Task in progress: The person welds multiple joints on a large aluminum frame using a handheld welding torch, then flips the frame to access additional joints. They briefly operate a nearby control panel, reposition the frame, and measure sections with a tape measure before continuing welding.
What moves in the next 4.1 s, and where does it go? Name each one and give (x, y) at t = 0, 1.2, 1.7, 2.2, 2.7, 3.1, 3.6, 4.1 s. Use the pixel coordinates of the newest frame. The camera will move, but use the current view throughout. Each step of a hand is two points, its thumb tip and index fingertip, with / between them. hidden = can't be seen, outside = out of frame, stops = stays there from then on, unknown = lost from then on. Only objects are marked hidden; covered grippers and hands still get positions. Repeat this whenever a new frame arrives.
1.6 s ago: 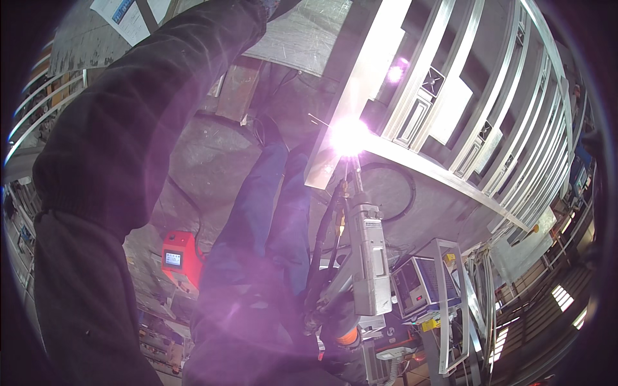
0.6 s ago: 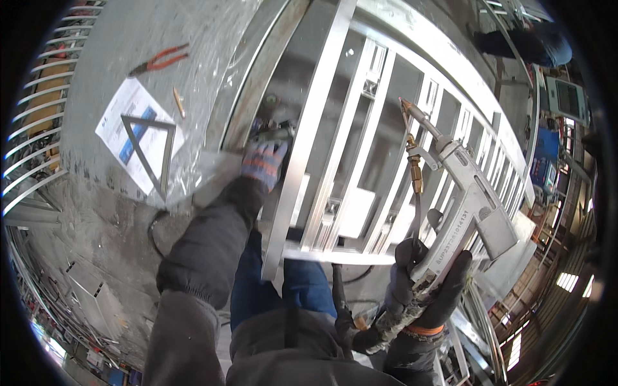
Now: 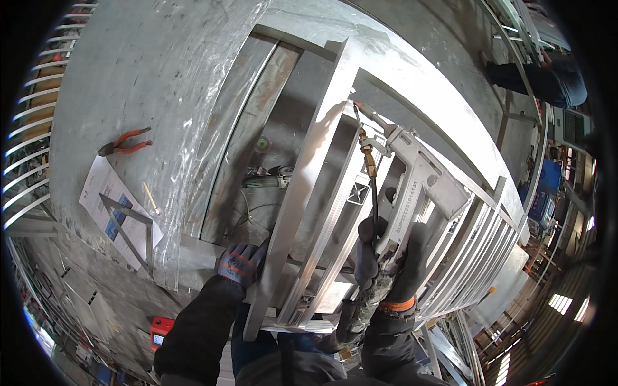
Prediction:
handheld welding torch: (421, 172) (397, 153) (396, 157) (397, 164) (429, 225) (390, 363) outside outside
left hand: (257, 264)/(267, 241) (258, 268)/(268, 245) (258, 266)/(268, 244) (258, 266)/(269, 243) (253, 261)/(260, 241) (236, 220)/(237, 204) (264, 294)/(261, 279) (321, 315)/(319, 307)
right hand: (429, 225)/(368, 227) (419, 221)/(363, 223) (421, 223)/(364, 227) (419, 226)/(358, 236) (419, 273)/(355, 282) (349, 368)/(344, 355) outside outside

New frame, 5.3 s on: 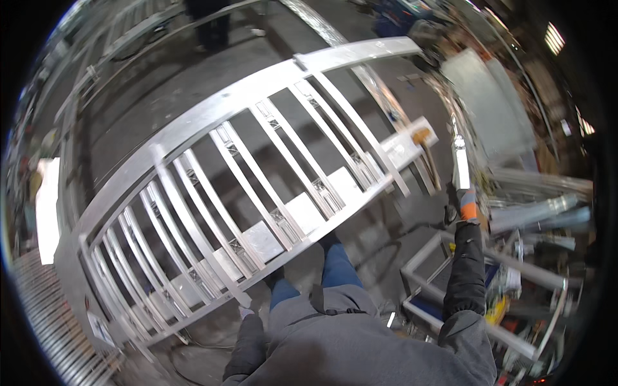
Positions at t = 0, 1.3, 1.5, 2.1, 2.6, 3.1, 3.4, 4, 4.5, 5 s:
handheld welding torch: (461, 164) (392, 149) stops
aluminum railing frame with ornaments: (198, 227) (201, 223) (202, 221) (200, 219) (199, 221) (195, 215) (187, 204) (184, 196) (179, 187) (179, 187)
left hand: (254, 301)/(245, 297) (247, 291)/(245, 294) (245, 285)/(245, 287) (237, 280)/(238, 279) (239, 284)/(241, 283) (225, 292)/(231, 284) (174, 292)/(183, 287) (166, 272)/(174, 270) (194, 253)/(195, 253) (215, 281)/(211, 278)
right hand: (453, 184)/(455, 178) (339, 217)/(341, 207) (322, 238)/(324, 229) (314, 255)/(317, 243) (290, 264)/(293, 260) (242, 297)/(242, 291) (226, 290)/(239, 281) (216, 282)/(228, 274) (281, 287)/(289, 286) (308, 292)/(310, 295)

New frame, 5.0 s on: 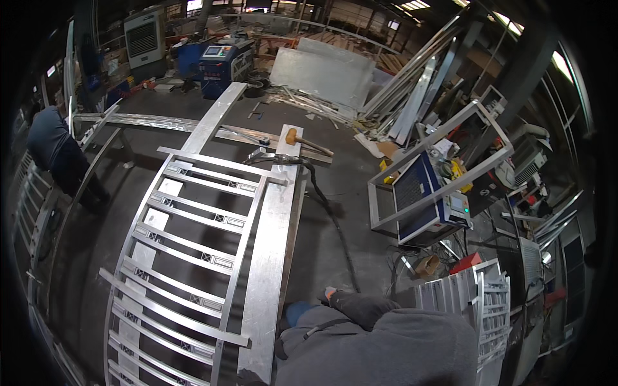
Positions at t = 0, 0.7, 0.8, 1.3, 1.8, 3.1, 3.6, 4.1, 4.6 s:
curved aluminum handrail: (80, 380) (80, 380) (80, 380) (80, 380) (80, 380) (80, 380) (80, 380) (80, 380) outside
left hand: (248, 352)/(245, 355) (333, 363)/(334, 367) (345, 359)/(347, 361) (373, 366)/(374, 365) outside unknown
right hand: (317, 298)/(321, 300) (298, 290)/(296, 285) (293, 297)/(289, 292) (291, 364)/(286, 361) outside unknown

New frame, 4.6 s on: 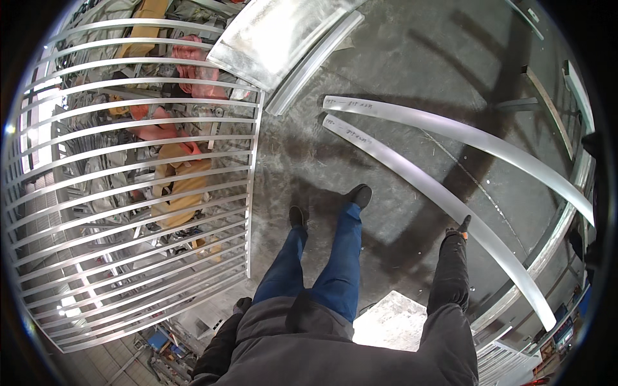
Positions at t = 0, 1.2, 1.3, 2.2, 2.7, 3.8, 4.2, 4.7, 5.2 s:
curved aluminum handrail: (452, 205) (435, 243) (436, 253) outside outside outside outside outside outside
left hand: (251, 299)/(251, 301) (269, 211)/(261, 187) (284, 214)/(279, 184) (245, 370)/(269, 369) outside outside outside outside outside/(441, 381)
right hand: (470, 217)/(460, 213) (462, 279)/(460, 264) (454, 281)/(454, 267) (261, 367)/(273, 367) outside outside outside outside (455, 382)/(451, 379)

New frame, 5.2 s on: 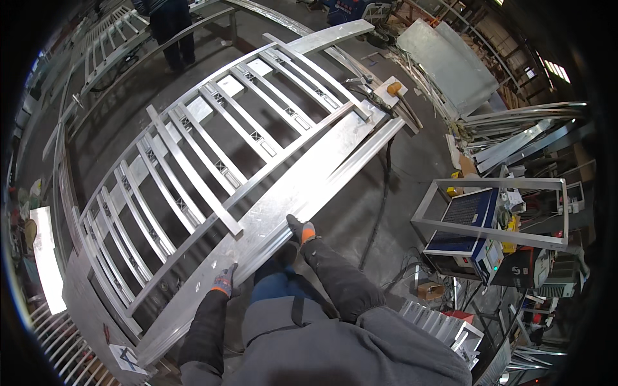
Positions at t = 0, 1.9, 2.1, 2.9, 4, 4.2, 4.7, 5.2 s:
curved aluminum handrail: (270, 241) (302, 230) (302, 236) (308, 236) (293, 249) (313, 232) (308, 239) (312, 254)
left hand: (239, 292)/(235, 265) (276, 220)/(267, 227) (264, 227)/(263, 238) (253, 242)/(262, 250) (281, 227)/(284, 236) (267, 247)/(278, 242) (269, 222)/(274, 226) (269, 227)/(273, 236)
right hand: (290, 216)/(297, 224) (332, 173)/(334, 183) (382, 136)/(383, 138) (383, 128)/(382, 129) (385, 114)/(383, 116) (388, 120)/(388, 121) (392, 101)/(395, 102) (365, 87)/(372, 80)

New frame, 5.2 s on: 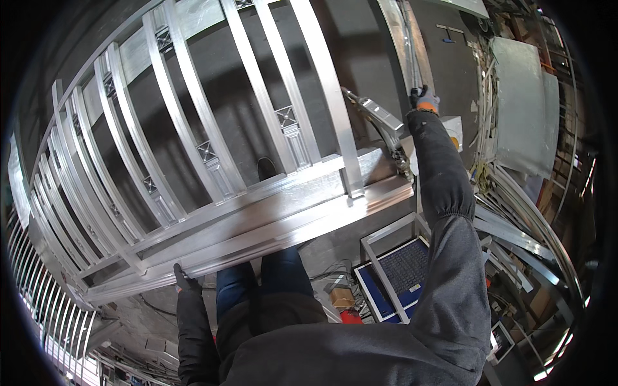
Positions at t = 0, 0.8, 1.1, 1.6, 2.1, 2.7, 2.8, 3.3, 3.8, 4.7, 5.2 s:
curved aluminum handrail: (232, 253) (172, 220) (172, 220) (172, 220) (172, 220) (174, 245) (176, 247) (180, 258) (160, 266) (154, 262) (153, 258)
tape measure: (416, 96) (200, 318) (185, 350) (148, 329) (119, 295) (107, 295) (107, 293) (100, 287) (77, 271) (73, 276) (72, 275)
left hand: (175, 264)/(183, 259) (184, 302)/(182, 290) (164, 333)/(164, 326) (141, 318)/(138, 309) (113, 311)/(112, 307) (94, 289)/(93, 283) (95, 289)/(94, 285) (96, 292)/(92, 286) (96, 292)/(92, 287) (92, 291)/(89, 287) (90, 289)/(88, 285)
right hand: (411, 91)/(428, 87) (213, 309)/(199, 298) (190, 345)/(189, 340) (152, 323)/(155, 321) (119, 282)/(123, 281) (114, 280)/(120, 282) (115, 279)/(120, 280) (110, 274)/(115, 276) (82, 258)/(84, 259) (74, 262)/(79, 266) (73, 263)/(77, 263)

